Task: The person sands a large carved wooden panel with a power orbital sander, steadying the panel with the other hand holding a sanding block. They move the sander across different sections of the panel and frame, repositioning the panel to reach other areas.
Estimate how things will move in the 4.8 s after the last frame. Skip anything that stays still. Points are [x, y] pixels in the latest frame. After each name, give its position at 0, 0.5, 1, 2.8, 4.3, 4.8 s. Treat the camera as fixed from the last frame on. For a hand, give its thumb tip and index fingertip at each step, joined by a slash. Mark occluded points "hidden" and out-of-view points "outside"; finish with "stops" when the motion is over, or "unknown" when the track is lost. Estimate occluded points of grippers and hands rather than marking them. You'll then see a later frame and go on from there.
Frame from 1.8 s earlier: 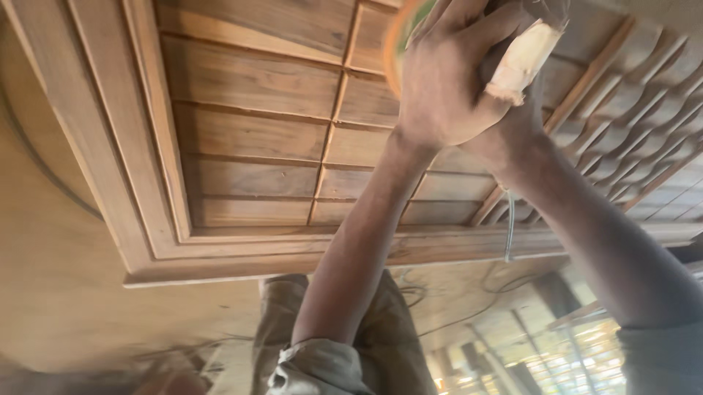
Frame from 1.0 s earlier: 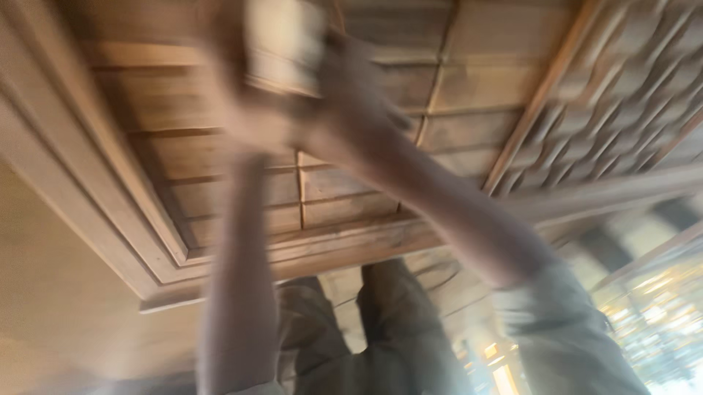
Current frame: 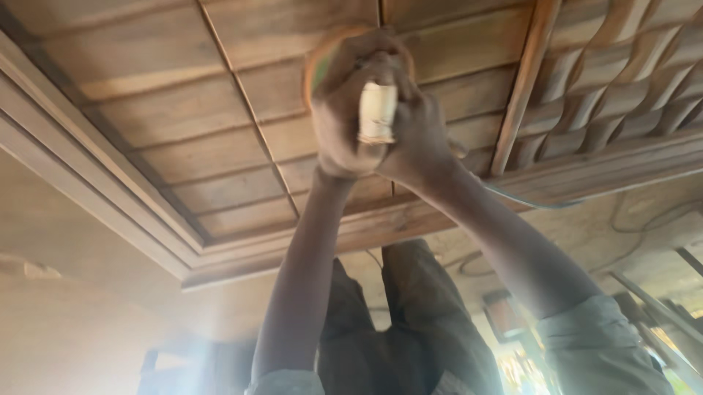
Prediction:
orbital sander with orange pad: [357, 71] [347, 69] [362, 63] outside [368, 116] [391, 153]
left hand: [389, 114]/[393, 84] [341, 43]/[338, 24] [406, 35]/[401, 26] outside [414, 129]/[405, 100] [444, 152]/[437, 141]
right hand: [345, 124]/[354, 96] [325, 86]/[333, 47] [356, 80]/[366, 61] [234, 38]/outside [366, 156]/[372, 107] [409, 187]/[414, 152]

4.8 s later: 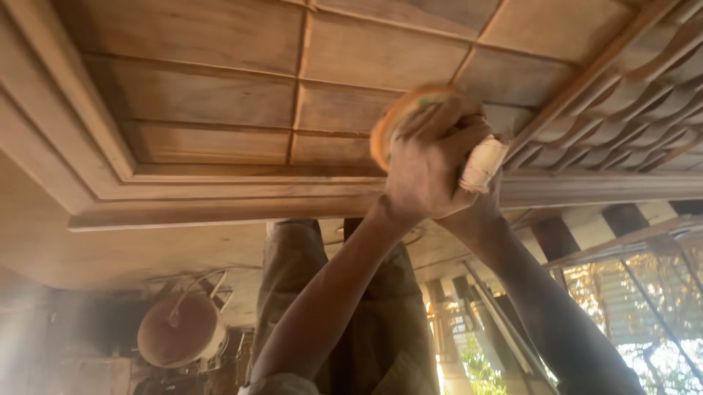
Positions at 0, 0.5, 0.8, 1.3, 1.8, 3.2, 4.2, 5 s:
orbital sander with orange pad: [423, 129] [345, 82] [319, 133] [318, 137] [420, 145] outside [382, 149] outside
left hand: [494, 148]/[487, 134] [360, 85]/[352, 64] [347, 171]/[337, 165] [349, 173]/[333, 171] [466, 186]/[456, 179] outside outside outside
right hand: [418, 169]/[447, 136] [323, 124]/[326, 75] [298, 177]/[296, 139] [291, 183]/[297, 156] [401, 176]/[422, 150] outside [367, 177]/[387, 160] outside

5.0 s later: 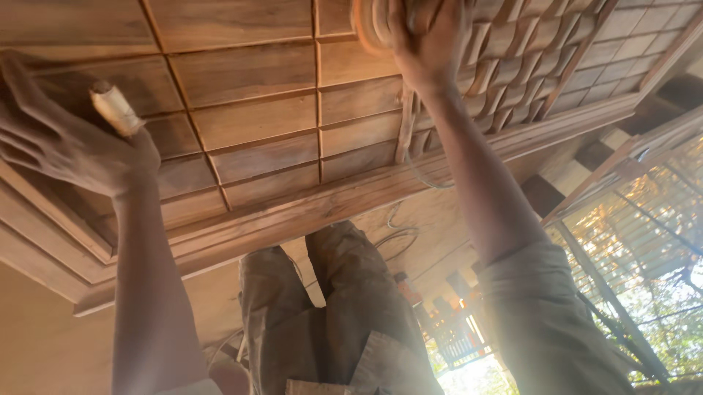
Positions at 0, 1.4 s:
orbital sander with orange pad: [395, 20] [296, 15]
left hand: [108, 96]/[4, 73] [308, 30]/outside
right hand: [395, 13]/outside [447, 141]/[461, 143]

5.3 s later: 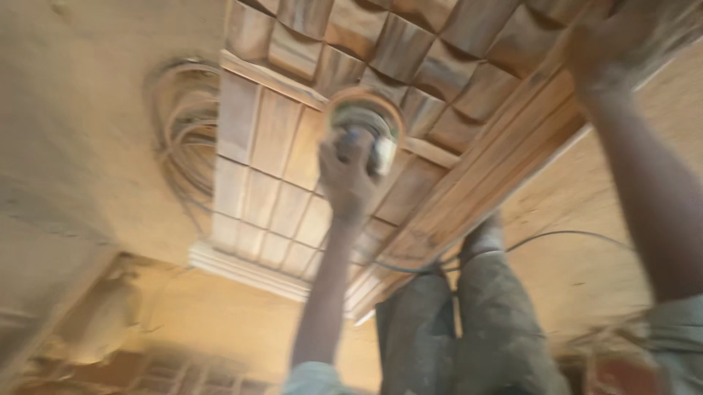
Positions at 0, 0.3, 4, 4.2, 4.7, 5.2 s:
orbital sander with orange pad: [362, 134] [190, 76] [424, 150] [345, 110] [236, 131] [378, 164]
left hand: [373, 146]/[362, 133] [185, 74]/[155, 58] [424, 167]/[416, 150] [358, 128]/[321, 104] [249, 117]/[207, 118] [404, 167]/[359, 156]

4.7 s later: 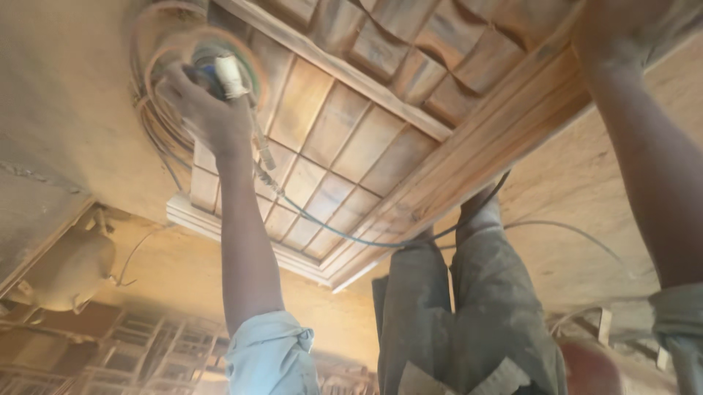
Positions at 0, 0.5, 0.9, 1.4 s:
orbital sander with orange pad: [218, 77] [370, 129] [388, 144] [333, 110]
left hand: [234, 62]/[186, 57] [398, 135]/[351, 118] [402, 182]/[356, 171] [487, 201]/[457, 169]

